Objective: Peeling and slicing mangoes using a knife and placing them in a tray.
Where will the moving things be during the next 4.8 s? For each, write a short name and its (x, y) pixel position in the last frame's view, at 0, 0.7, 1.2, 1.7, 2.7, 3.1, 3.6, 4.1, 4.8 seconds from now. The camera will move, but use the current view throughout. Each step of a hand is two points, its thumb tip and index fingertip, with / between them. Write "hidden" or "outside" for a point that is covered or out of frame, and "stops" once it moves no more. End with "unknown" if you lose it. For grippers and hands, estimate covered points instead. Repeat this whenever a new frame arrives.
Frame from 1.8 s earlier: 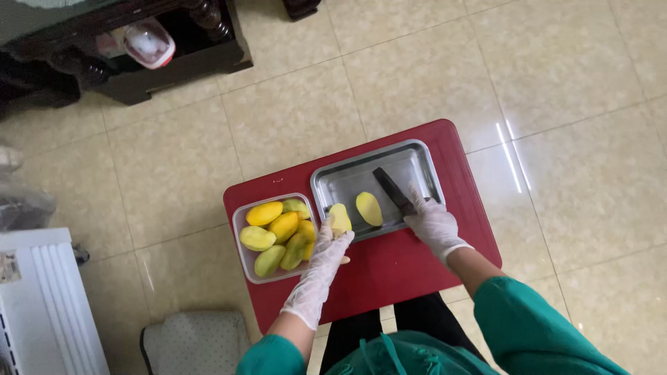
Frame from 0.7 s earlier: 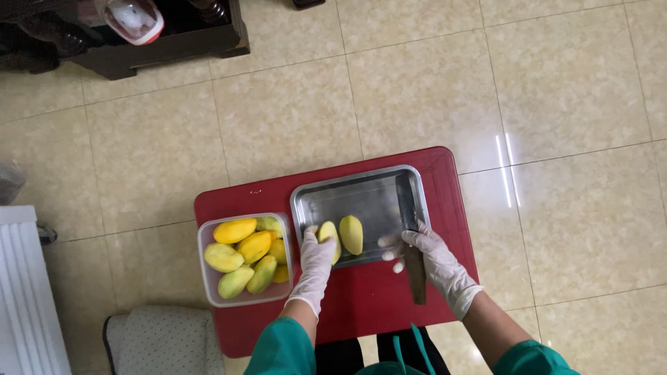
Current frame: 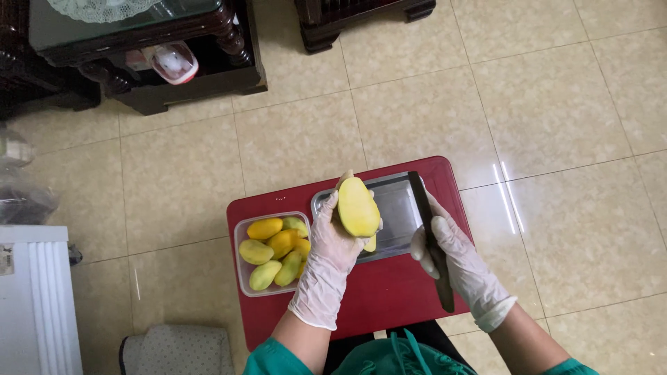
dark-bladed knife: (431, 240) (366, 275) (366, 276) (363, 267) (367, 247) (369, 242) (383, 243) (391, 239) (371, 227)
peeled mango: (357, 207) (339, 223) (339, 219) (342, 219) (348, 218) (349, 217) (370, 228) (374, 242) (361, 246)
left hand: (337, 189)/(350, 183) (317, 200)/(336, 189) (318, 196)/(332, 179) (321, 200)/(333, 181) (329, 192)/(340, 181) (333, 191)/(349, 178) (380, 228)/(364, 186) (382, 236)/(380, 217) (367, 243)/(372, 228)
right hand: (435, 217)/(420, 187) (362, 294)/(353, 232) (361, 297)/(361, 237) (355, 281)/(358, 227) (350, 256)/(359, 211) (357, 255)/(365, 214) (367, 263)/(373, 202) (378, 266)/(373, 202) (373, 244)/(361, 207)

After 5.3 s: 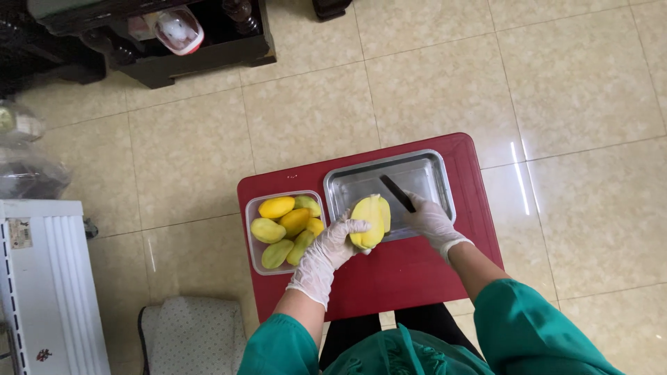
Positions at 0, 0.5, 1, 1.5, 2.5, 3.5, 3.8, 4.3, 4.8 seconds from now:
dark-bladed knife: (405, 201) (406, 228) (415, 206) (432, 253) (393, 263) (399, 235) (428, 245) (434, 253) (437, 249)
peeled mango: (367, 221) (377, 218) (370, 215) (370, 201) (376, 208) (386, 201) (397, 206) (404, 210) (410, 213)
thin mango slice: hidden (383, 218) (400, 212) (400, 212) hidden hidden hidden hidden hidden
left hand: (376, 225)/(375, 201) (379, 206)/(375, 192) (365, 205)/(362, 192) (361, 184)/(361, 170) (367, 180)/(379, 184) (368, 173)/(388, 174) (421, 233)/(382, 159) (429, 255)/(398, 151) (435, 257)/(405, 158)
right hand: (394, 218)/(398, 193) (387, 222)/(396, 191) (408, 214)/(409, 202) (431, 243)/(422, 199) (386, 285)/(377, 211) (392, 250)/(391, 206) (421, 246)/(416, 206) (416, 274)/(411, 203) (421, 265)/(420, 195)

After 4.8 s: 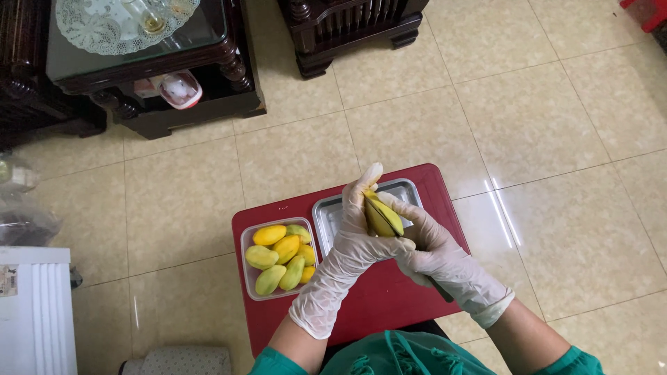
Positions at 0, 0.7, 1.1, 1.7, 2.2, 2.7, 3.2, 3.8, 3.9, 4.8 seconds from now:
dark-bladed knife: (404, 241) (395, 246) (394, 246) (393, 245) (398, 246) (396, 242) (390, 241) (398, 249) (400, 247) (404, 255)
peeled mango: (381, 215) (379, 217) (380, 217) (384, 221) (383, 218) (384, 223) (366, 226) (355, 238) (357, 239) (332, 222)
thin mango slice: hidden hidden hidden hidden hidden hidden (370, 220) (385, 205) (394, 199) (373, 216)
left hand: (404, 249)/(374, 172) (398, 236)/(379, 175) (410, 246)/(365, 162) (393, 244)/(356, 160) (392, 246)/(365, 168) (386, 234)/(375, 189) (360, 219)/(368, 199) (355, 239)/(366, 209) (355, 243)/(365, 212) (322, 215)/(328, 188)
right hand: (393, 255)/(387, 198) (392, 261)/(371, 193) (381, 257)/(374, 182) (372, 252)/(378, 183) (378, 248)/(375, 184) (379, 245)/(370, 189) (380, 251)/(370, 207) (387, 249)/(375, 227) (388, 245)/(379, 229) (383, 237)/(386, 249)

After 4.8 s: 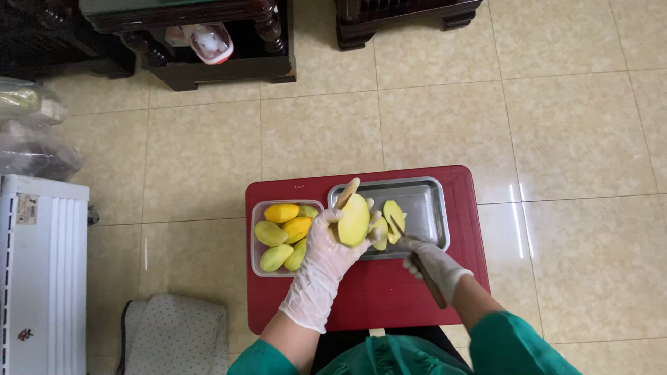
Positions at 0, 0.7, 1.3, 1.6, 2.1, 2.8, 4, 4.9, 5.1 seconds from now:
dark-bladed knife: (420, 262) (371, 251) (373, 239) (370, 235) (367, 228) (374, 222) (390, 216) stops
peeled mango: (353, 220) (356, 199) (352, 186) (351, 185) (356, 187) (361, 189) (374, 190) (381, 206) (382, 208)
left hand: (344, 211)/(354, 182) (343, 170)/(361, 159) (341, 155)/(360, 141) (339, 154)/(354, 137) (338, 157)/(349, 138) (339, 155)/(357, 137) (397, 221)/(363, 138) (403, 206)/(389, 162) (399, 203)/(388, 165)
right hand: (401, 239)/(401, 252) (360, 273)/(366, 210) (359, 255)/(366, 200) (357, 249)/(364, 197) (354, 241)/(365, 188) (362, 235)/(377, 179) (374, 236)/(382, 174) (375, 225)/(385, 179) (369, 234)/(380, 177)

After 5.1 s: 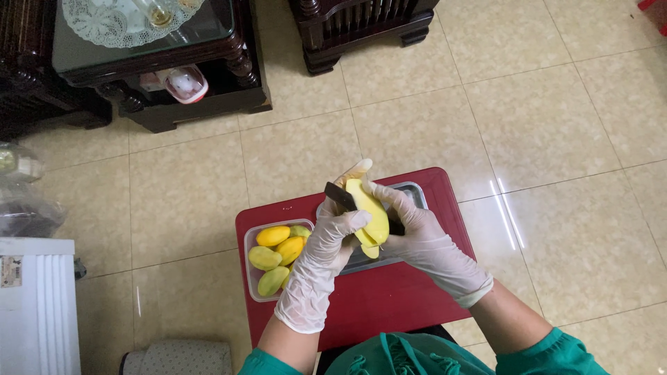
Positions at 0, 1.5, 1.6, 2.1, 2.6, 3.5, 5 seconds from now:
dark-bladed knife: (377, 216) (381, 214) (381, 213) (384, 216) (385, 218) (394, 221) (445, 268)
peeled mango: (366, 213) (373, 219) (373, 219) (374, 225) (375, 229) (372, 241) (373, 219)
left hand: (380, 206)/(366, 174) (388, 219)/(384, 197) (385, 216)/(386, 208) (375, 223)/(383, 220) (374, 239)/(384, 236) (381, 239)/(390, 232) (363, 209)/(377, 204)
right hand: (358, 239)/(360, 186) (374, 235)/(371, 184) (384, 239)/(375, 188) (382, 246)/(375, 180) (385, 244)/(373, 191) (398, 236)/(390, 211) (426, 237)/(422, 217)

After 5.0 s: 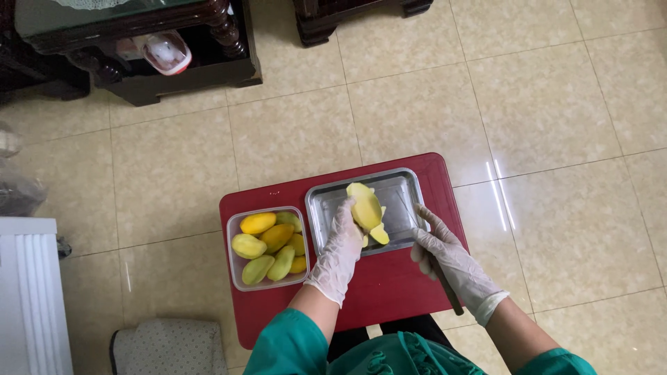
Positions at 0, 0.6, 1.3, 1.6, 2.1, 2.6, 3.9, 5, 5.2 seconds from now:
dark-bladed knife: (437, 262) (415, 244) (411, 242) (404, 235) (413, 241) (405, 227) (395, 226) (407, 209) (405, 208)
peeled mango: (364, 206) (375, 176) (371, 180) (372, 179) (367, 178) (374, 178) (373, 178) (381, 193) (382, 196)
left hand: (354, 196)/(369, 191) (364, 182)/(363, 153) (363, 194)/(347, 138) (367, 190)/(346, 136) (358, 190)/(346, 146) (372, 186)/(356, 143) (373, 216)/(357, 166) (376, 226)/(374, 176) (378, 227)/(380, 181)
right hand: (418, 230)/(415, 208) (410, 261)/(420, 201) (404, 261)/(418, 205) (395, 256)/(402, 195) (407, 261)/(413, 205) (396, 245)/(400, 187) (388, 244)/(391, 189) (379, 235)/(394, 163) (381, 236)/(395, 165)

